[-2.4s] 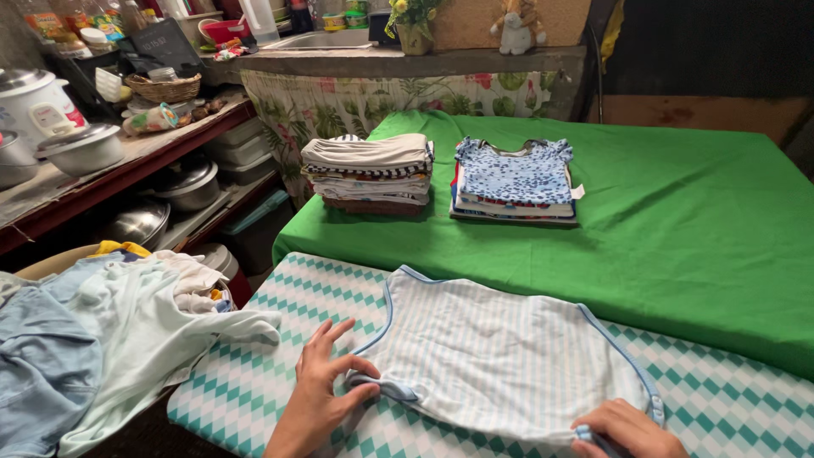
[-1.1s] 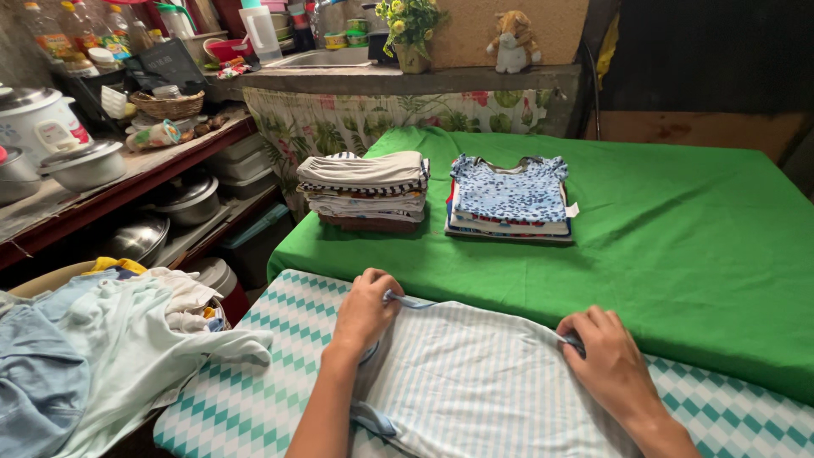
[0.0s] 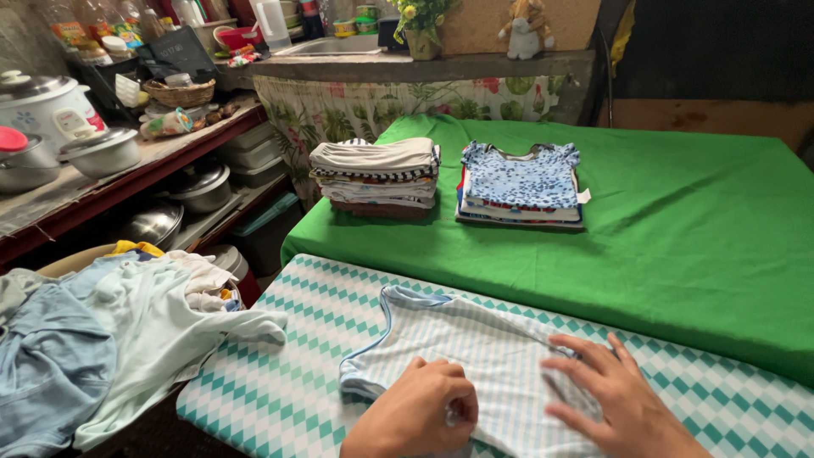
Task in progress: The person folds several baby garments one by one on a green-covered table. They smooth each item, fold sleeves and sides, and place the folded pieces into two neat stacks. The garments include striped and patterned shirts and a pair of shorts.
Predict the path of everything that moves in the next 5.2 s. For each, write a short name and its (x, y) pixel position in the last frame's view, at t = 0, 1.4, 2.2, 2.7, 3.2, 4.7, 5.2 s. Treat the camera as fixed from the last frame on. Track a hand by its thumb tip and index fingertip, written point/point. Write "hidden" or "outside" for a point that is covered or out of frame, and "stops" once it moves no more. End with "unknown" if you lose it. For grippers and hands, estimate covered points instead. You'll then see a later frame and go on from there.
blue striped HAPPY onesie: (490, 363) (502, 361) (494, 360) (511, 363) (491, 361) (440, 358) (446, 338)
left hand: (464, 435)/(465, 427) (503, 392)/(503, 341) (523, 425)/(508, 405) (436, 389)/(437, 381) (585, 440)/(581, 427) (403, 360)/(377, 340) (376, 336)/(373, 340)
right hand: (550, 411)/(544, 364) (577, 407)/(572, 407) (572, 429)/(574, 410) (567, 440)/(587, 438) (600, 410)/(604, 394) (459, 350)/(462, 342) (408, 409)/(416, 344)

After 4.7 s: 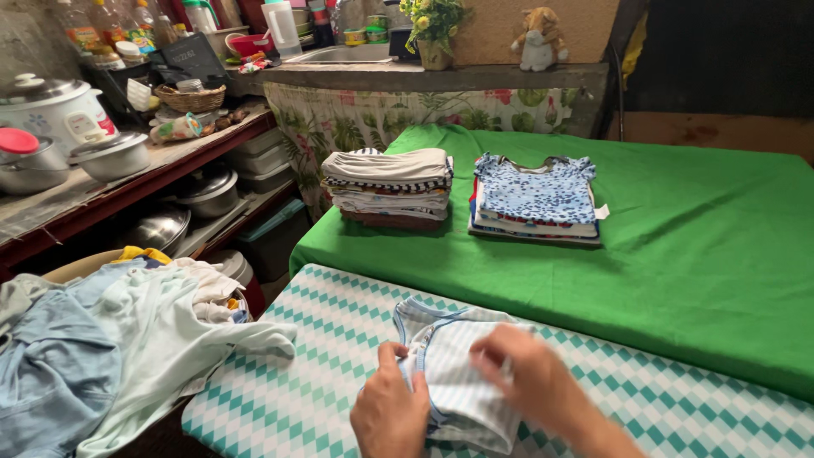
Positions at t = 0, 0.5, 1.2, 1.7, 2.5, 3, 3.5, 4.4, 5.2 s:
blue striped HAPPY onesie: (460, 375) (466, 355) (556, 381) (547, 405) (563, 422) (565, 412) (558, 409) (583, 417) (563, 418)
left hand: (423, 376)/(396, 353) (394, 349)/(389, 353) (487, 313)/(477, 302) (495, 425)/(467, 420) (515, 343)/(487, 345) (512, 350)/(476, 336) (494, 430)/(468, 427) (520, 407)/(502, 393) (492, 441)/(479, 443)
right hand: (481, 369)/(484, 360) (426, 426)/(436, 360) (636, 354)/(605, 352) (609, 442)/(645, 456) (633, 388)/(643, 392) (648, 370)/(663, 368) (616, 449)/outside (533, 346)/(516, 339) (519, 334)/(529, 326)

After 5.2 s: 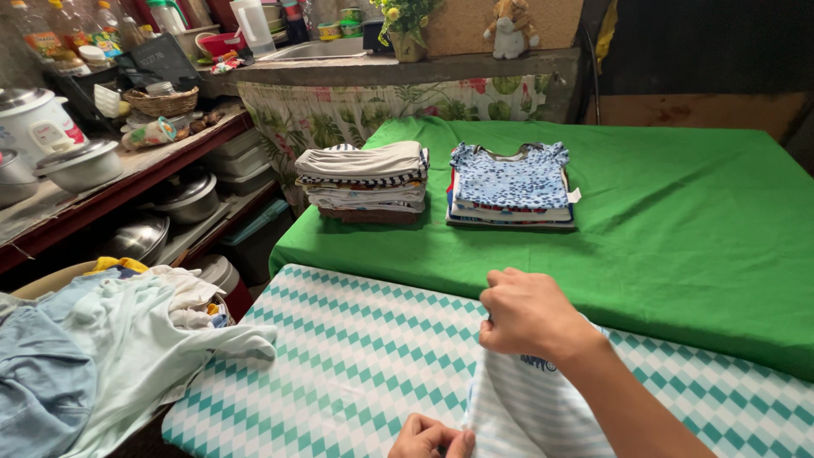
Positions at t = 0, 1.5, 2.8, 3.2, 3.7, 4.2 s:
blue striped HAPPY onesie: (534, 401) (552, 375) (543, 374) (533, 374) (535, 333) (519, 72)
left hand: (470, 429)/(457, 433) (582, 282)/(554, 280) (498, 422)/(457, 422) (470, 407)/(452, 407) (461, 291)/(455, 293) (468, 73)/(445, 71)
right hand: (486, 323)/(495, 314) (588, 390)/(616, 357) (581, 427)/(622, 415) (576, 425)/(615, 435) (621, 305)/(602, 306) (565, 59)/(564, 63)

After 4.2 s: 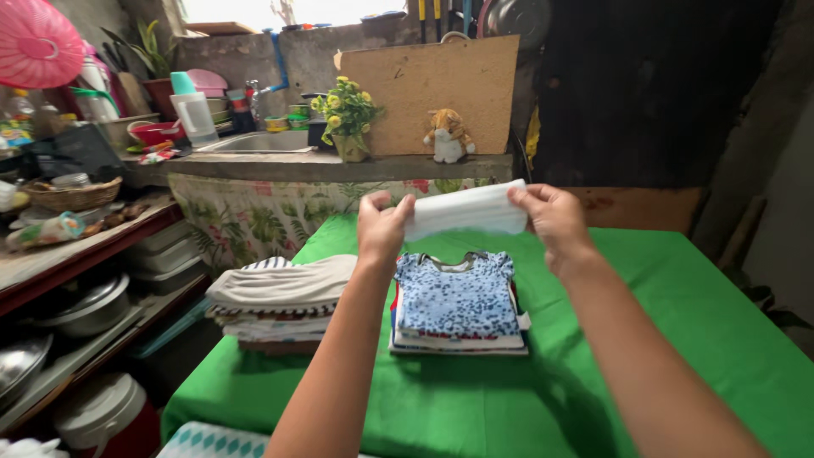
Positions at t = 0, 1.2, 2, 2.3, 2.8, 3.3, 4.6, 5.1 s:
blue striped HAPPY onesie: (466, 211) (453, 287) (447, 285) (452, 288) (455, 286) (459, 291) (454, 287) (453, 288)
left hand: (412, 211)/(388, 205) (411, 303)/(394, 286) (497, 280)/(484, 283) (499, 280)/(491, 285) (429, 285)/(414, 263) (441, 267)/(431, 246) (402, 305)/(393, 308) (402, 312)/(394, 316)
right hand: (513, 203)/(511, 205) (505, 318)/(512, 322) (507, 284)/(508, 282) (506, 284)/(508, 283) (477, 287)/(483, 266) (473, 270)/(477, 253) (502, 316)/(514, 314) (511, 317)/(526, 317)

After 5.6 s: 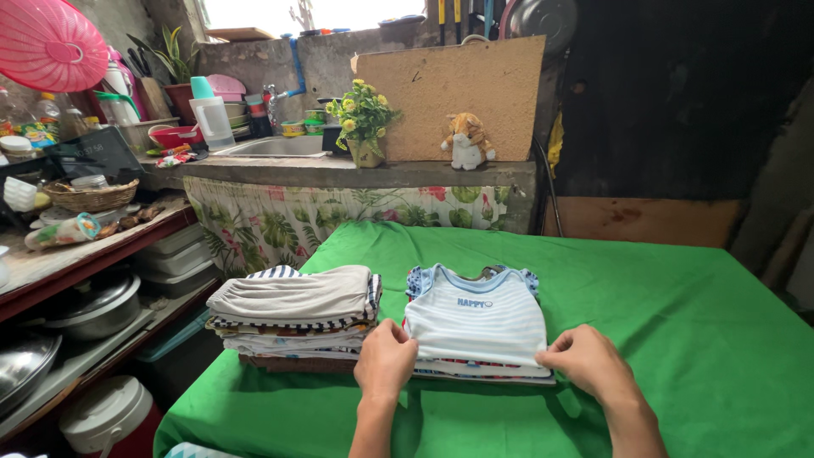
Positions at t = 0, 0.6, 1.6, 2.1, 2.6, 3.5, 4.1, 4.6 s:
blue striped HAPPY onesie: (474, 318) (471, 308) (458, 320) stops
left hand: (410, 339)/(401, 339) (458, 300)/(448, 279) (424, 300)/(418, 288) outside/(338, 456) outside outside outside outside
right hand: (540, 359)/(556, 360) (475, 306)/(483, 284) (499, 303)/(491, 297) outside outside outside outside outside

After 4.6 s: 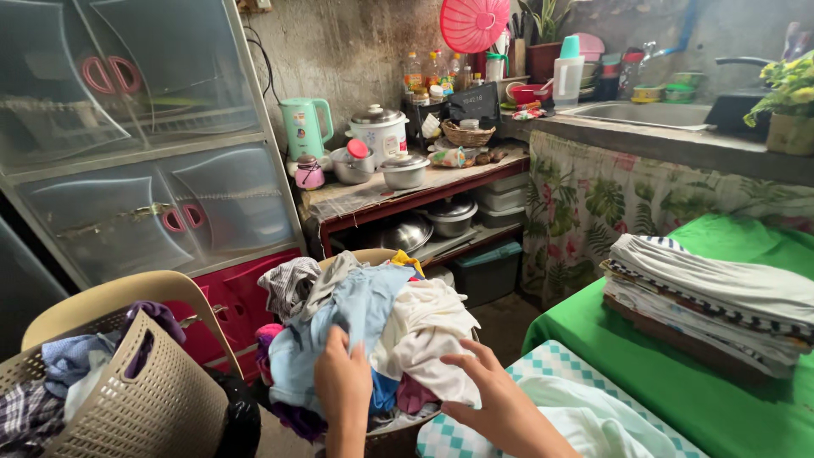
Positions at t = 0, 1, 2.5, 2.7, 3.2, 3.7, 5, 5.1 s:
light blue garment: (337, 328) (556, 402) (596, 457) stops
white garment with blue trim: (384, 392) (338, 357) (517, 400) (518, 404) outside stops
plain gray garment: (331, 280) (331, 280) (331, 280) (331, 280) (357, 439) outside outside outside
gray patterned baby garment: hidden (301, 334) (304, 322) (307, 317) (463, 383) (634, 403) outside outside
left hand: (363, 342)/(350, 339) (386, 369)/(371, 362) (338, 341)/(307, 332) (322, 338)/(303, 338) (447, 344)/(445, 339) (501, 444)/(473, 418) outside outside
right hand: (443, 412)/(440, 354) outside/(527, 403) (495, 430)/(510, 382) (489, 428)/(503, 377) (456, 420)/(464, 339) (642, 356)/(631, 341) outside unknown

